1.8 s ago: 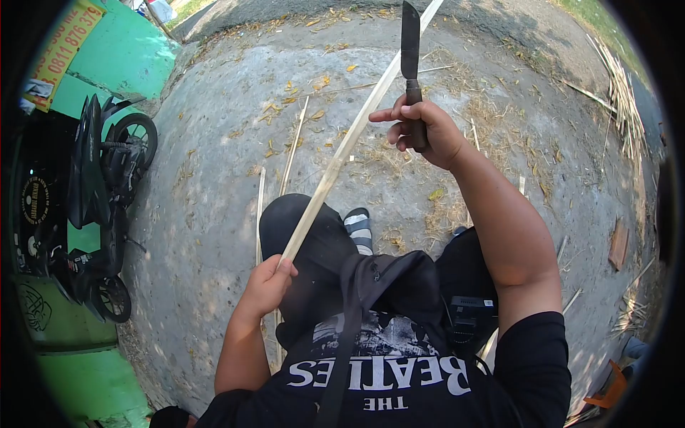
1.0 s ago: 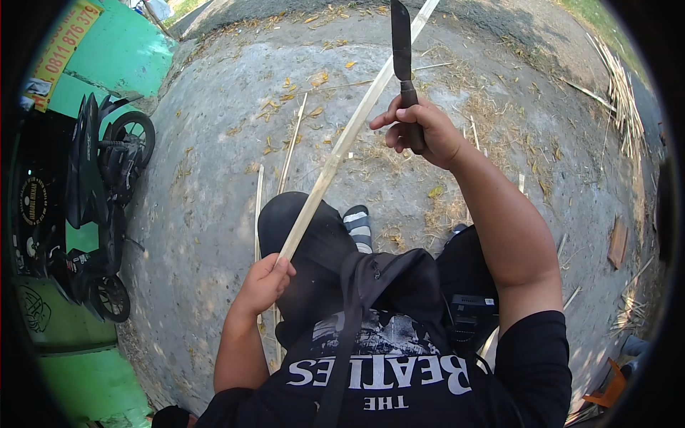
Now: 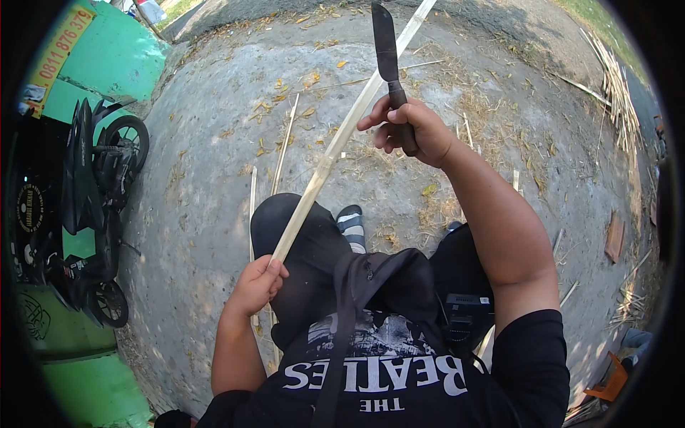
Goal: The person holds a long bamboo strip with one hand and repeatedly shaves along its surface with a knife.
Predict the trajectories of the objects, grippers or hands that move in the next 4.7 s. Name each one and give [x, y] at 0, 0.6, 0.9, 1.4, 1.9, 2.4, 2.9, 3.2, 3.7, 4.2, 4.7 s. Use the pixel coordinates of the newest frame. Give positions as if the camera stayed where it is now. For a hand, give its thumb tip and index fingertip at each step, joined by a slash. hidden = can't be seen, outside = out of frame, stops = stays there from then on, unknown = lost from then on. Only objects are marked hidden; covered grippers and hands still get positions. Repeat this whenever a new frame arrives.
long pale bamboo strip: [326, 163] [326, 164] [321, 164] [319, 123] [331, 114] [304, 105] [297, 106] [297, 104] [325, 110] [313, 112] [335, 123]
large knife with dark handle: [392, 77] [389, 79] [388, 77] [301, 172] [306, 186] [323, 137] [299, 188] [299, 191] [330, 135] [308, 173] [311, 175]
left hand: [277, 260]/[283, 275] [276, 258]/[282, 275] [273, 260]/[281, 276] [274, 240]/[288, 251] [298, 231]/[310, 243] [295, 225]/[308, 235] [291, 219]/[305, 230] [295, 210]/[310, 221] [310, 232]/[320, 245] [306, 237]/[314, 248] [310, 246]/[318, 257]
right hand: [392, 115]/[376, 116] [391, 117]/[384, 119] [388, 115]/[381, 118] [346, 181]/[355, 168] [350, 177]/[358, 168] [358, 155]/[365, 151] [346, 177]/[352, 168] [344, 182]/[350, 173] [367, 145]/[373, 140] [353, 169]/[359, 162] [355, 165]/[361, 158]

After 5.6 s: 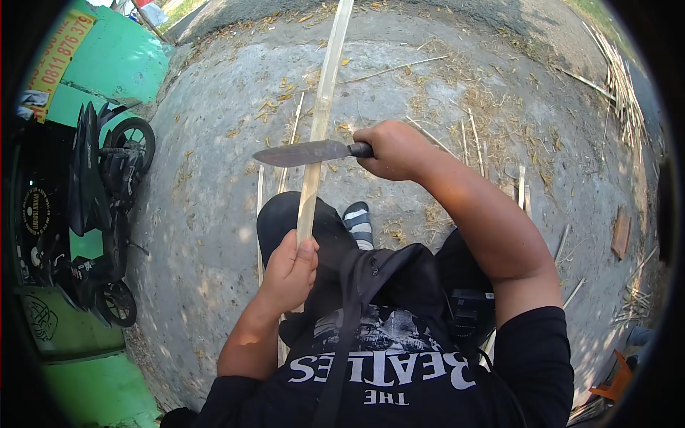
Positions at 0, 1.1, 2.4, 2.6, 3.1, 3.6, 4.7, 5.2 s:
long pale bamboo strip: [321, 118] [317, 123] [335, 121] [330, 120] [331, 122] [332, 125] [333, 151] [321, 169]
large knife with dark handle: [318, 152] [317, 183] [334, 145] [323, 160] [336, 125] [332, 144] [333, 136] [320, 182]
left hand: [310, 241]/[317, 250] [304, 255]/[312, 262] [312, 256]/[315, 261] [312, 258]/[316, 263] [311, 263]/[314, 267] [313, 261]/[310, 268] [293, 275]/[294, 276] [281, 318]/[292, 323]
right hand: [363, 159]/[367, 154] [360, 171]/[364, 163] [379, 147]/[380, 142] [369, 158]/[372, 151] [374, 139]/[380, 137] [375, 150]/[380, 146] [368, 163]/[377, 152] [354, 191]/[366, 181]

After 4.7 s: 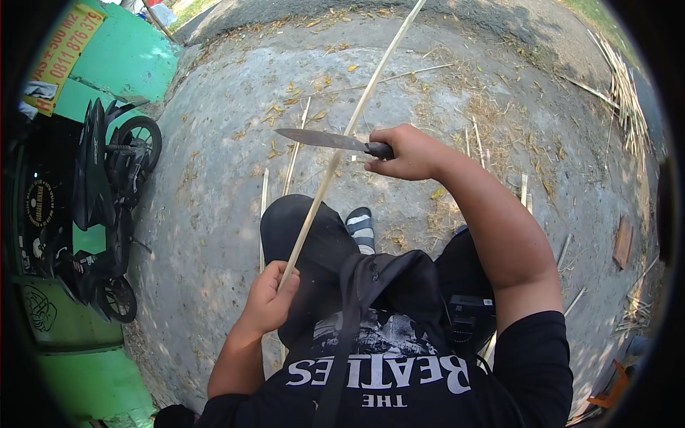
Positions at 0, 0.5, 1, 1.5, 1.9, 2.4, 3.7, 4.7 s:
long pale bamboo strip: [337, 156] [325, 173] [323, 175] [336, 179] [333, 180] [327, 178] [334, 182] [340, 181]
large knife with dark handle: [337, 141] [324, 186] [329, 189] [311, 196] [317, 198] [335, 174] stops
left hand: [294, 276]/[295, 278] [281, 318]/[291, 324] [286, 310]/[291, 320] [284, 305]/[284, 313] [287, 304]/[286, 313] [287, 304]/[288, 313] [286, 304]/[285, 309] [290, 304]/[287, 305]
right hand: [371, 168]/[380, 158] [356, 195]/[368, 186] [356, 198]/[371, 186] [338, 206]/[360, 196] [346, 200]/[368, 193] [359, 186]/[378, 182] stops

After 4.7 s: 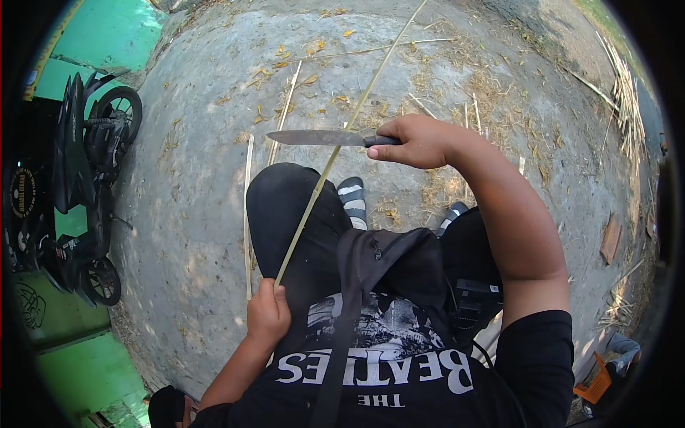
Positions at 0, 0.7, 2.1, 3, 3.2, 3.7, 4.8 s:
large knife with dark handle: [336, 138] [335, 142] [328, 157] [338, 132] [335, 134] [348, 98] [357, 77]
left hand: [281, 286]/[277, 287] [282, 284]/[277, 285] [279, 280]/[274, 292] [272, 275]/[276, 293] stops
right hand: [369, 154]/[388, 151] [369, 165]/[390, 157] [374, 172]/[382, 156] [369, 145]/[391, 155] [366, 144]/[391, 153] [373, 116]/[396, 135] [391, 107]/[403, 105]

